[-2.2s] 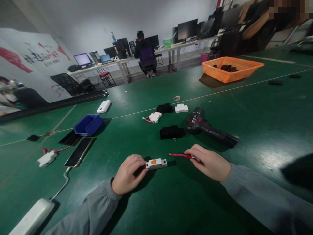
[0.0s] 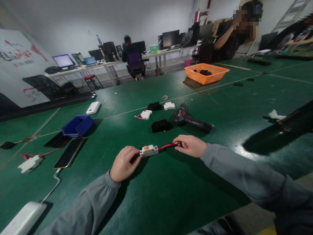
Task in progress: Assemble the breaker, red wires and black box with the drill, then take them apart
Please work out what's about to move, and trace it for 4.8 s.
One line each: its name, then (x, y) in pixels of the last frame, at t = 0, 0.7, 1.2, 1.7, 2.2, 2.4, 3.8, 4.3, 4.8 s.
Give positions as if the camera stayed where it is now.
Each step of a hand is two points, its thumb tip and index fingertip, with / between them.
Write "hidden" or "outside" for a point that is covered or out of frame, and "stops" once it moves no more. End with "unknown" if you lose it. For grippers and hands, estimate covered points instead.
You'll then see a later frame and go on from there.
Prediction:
white circuit breaker with orange switch: (149, 151) (149, 151) (145, 146) (143, 146) stops
short red wire with ring terminal: (168, 146) (167, 146) (161, 140) stops
black cordless drill: (186, 118) (186, 118) (186, 118) (197, 128) (195, 126) (199, 125) (196, 142) (194, 140) (193, 140)
left hand: (140, 156)/(141, 154) (141, 156)/(141, 153) (137, 152)/(137, 150) (136, 151)/(136, 149) stops
right hand: (176, 148)/(173, 144) (175, 144)/(171, 144) (191, 121)/(194, 114) (194, 134)/(199, 128) (192, 130)/(195, 128) (198, 126)/(189, 127) (214, 149)/(194, 159) (213, 147)/(194, 158) (209, 143)/(192, 157)

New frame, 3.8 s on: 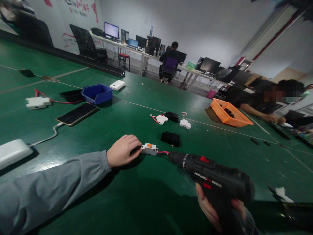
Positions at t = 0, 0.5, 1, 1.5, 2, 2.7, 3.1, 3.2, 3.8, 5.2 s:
short red wire with ring terminal: (163, 153) (163, 153) (163, 153) (163, 153) (163, 153) (163, 153) (168, 153) (168, 153) (164, 154) (154, 147)
short red wire with ring terminal: hidden hidden hidden hidden hidden hidden (130, 145) (129, 144) (129, 144) (118, 141)
black cordless drill: (218, 184) (217, 181) (216, 181) (219, 180) (233, 161) (211, 155) (208, 153) (214, 156) stops
black plastic box: (171, 138) (171, 138) (171, 138) (171, 138) (171, 138) (171, 138) (171, 138) (171, 138) (171, 138) (178, 146)
left hand: (141, 150)/(142, 147) (140, 150)/(142, 147) (140, 150)/(141, 148) (140, 150)/(141, 148) (139, 151)/(142, 145) (150, 154)/(157, 147) (159, 158)/(162, 153) (158, 157)/(161, 154) (157, 156)/(158, 154) (145, 149)/(149, 148)
right hand: (235, 204)/(202, 197) (235, 202)/(203, 197) (230, 194)/(203, 196) (233, 191)/(205, 194) (233, 163)/(216, 156) (205, 154)/(205, 157) (206, 157)/(211, 153) (201, 156)/(202, 151) (178, 156)/(176, 148) (191, 151)/(187, 156)

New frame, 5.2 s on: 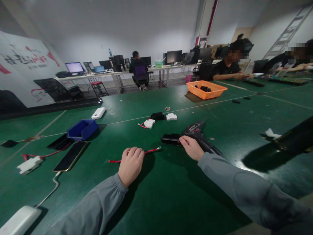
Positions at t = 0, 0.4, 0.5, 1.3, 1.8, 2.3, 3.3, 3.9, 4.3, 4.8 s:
black plastic box: (171, 139) (173, 152) (172, 152) (171, 148) (171, 149) (168, 150) (168, 152) (168, 152) (168, 152) (167, 150)
right hand: (180, 138)/(180, 144) (179, 139)/(182, 148) (178, 141)/(180, 147) (178, 143)/(175, 141) (177, 143)/(175, 141) (175, 145)/(172, 143) (182, 148)/(181, 147) (182, 146)/(180, 145) (181, 144)/(178, 145) (175, 153)/(175, 145)

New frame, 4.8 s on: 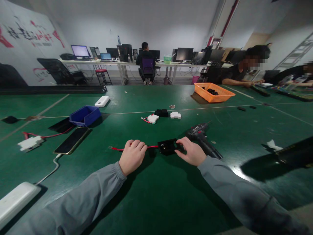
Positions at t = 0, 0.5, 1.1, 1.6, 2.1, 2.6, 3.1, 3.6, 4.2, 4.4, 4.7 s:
right hand: (176, 151)/(177, 143) (181, 145)/(178, 141) (184, 141)/(183, 138) (184, 140)/(183, 137) (184, 140)/(182, 139) (183, 142)/(182, 140) (172, 141)/(169, 138) (160, 144)/(158, 143) (162, 144)/(162, 142) (176, 142)/(174, 140) (192, 137)/(196, 134)

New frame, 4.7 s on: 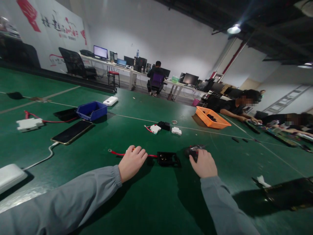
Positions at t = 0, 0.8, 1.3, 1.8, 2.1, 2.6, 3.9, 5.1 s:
black cordless drill: (196, 151) (200, 157) (209, 158) (207, 161) (205, 161) (206, 162) (205, 162) (212, 152)
right hand: (192, 157)/(196, 154) (196, 158)/(198, 161) (217, 161)/(197, 167) (215, 166)/(197, 169) (214, 165)/(196, 172) (215, 167)/(196, 174) (214, 167)/(196, 173) (216, 154)/(205, 150)

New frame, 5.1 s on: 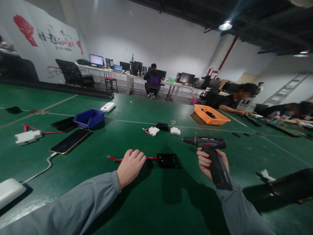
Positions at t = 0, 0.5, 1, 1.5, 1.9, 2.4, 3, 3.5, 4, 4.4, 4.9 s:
black cordless drill: (210, 149) (194, 152) (194, 151) stops
left hand: (142, 160)/(144, 159) (143, 160)/(145, 159) (143, 160)/(145, 160) (143, 161)/(145, 160) (143, 161)/(145, 159) (143, 160)/(149, 156) (160, 207)/(153, 204) (159, 204)/(155, 203) (160, 202)/(156, 202) stops
right hand: (214, 151)/(203, 148) (194, 152)/(191, 152) (196, 153)/(194, 154) (175, 167)/(175, 152) (175, 167)/(175, 153) (174, 173)/(170, 158) (181, 165)/(186, 174) (170, 193)/(178, 197) (167, 197)/(172, 199) (166, 198)/(173, 199) (166, 195)/(174, 199)

